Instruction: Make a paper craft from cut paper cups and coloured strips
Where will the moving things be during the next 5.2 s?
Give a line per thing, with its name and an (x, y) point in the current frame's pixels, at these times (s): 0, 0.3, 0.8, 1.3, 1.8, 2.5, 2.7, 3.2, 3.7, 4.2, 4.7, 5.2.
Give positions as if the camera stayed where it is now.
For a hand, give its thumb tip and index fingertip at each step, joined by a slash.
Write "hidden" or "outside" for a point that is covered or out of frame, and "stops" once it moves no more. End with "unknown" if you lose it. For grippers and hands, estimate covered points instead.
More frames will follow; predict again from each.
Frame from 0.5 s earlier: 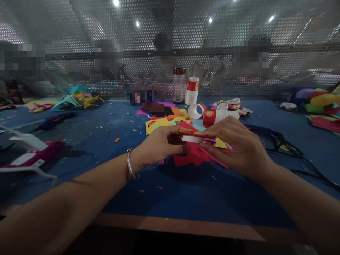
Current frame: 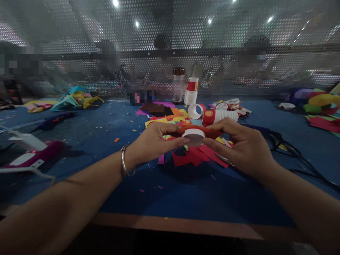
orange paper sheet: (193, 130) (189, 148) (180, 168) (182, 167) (185, 168) stops
white round paper cup base: (193, 137) (192, 139) (183, 161) (185, 158) (187, 158) (192, 159) stops
left hand: (191, 142)/(191, 142) (192, 138)/(185, 141) (188, 158)/(181, 160) (185, 148)/(183, 139) (186, 166)/(190, 155) (190, 167)/(197, 157) (189, 167)/(195, 155) (189, 167)/(192, 163) (192, 166)/(186, 169) (197, 185)/(194, 166) (199, 195)/(195, 162) (200, 195)/(194, 165)
right hand: (203, 140)/(202, 135) (198, 141)/(201, 142) (192, 165)/(203, 170) (195, 167)/(212, 179) (197, 167)/(215, 177) (199, 171)/(215, 177) (201, 166)/(217, 174) (203, 157)/(214, 163) (208, 153)/(215, 158) (217, 138)/(214, 141) (189, 144)/(189, 147) (182, 149)/(181, 148)

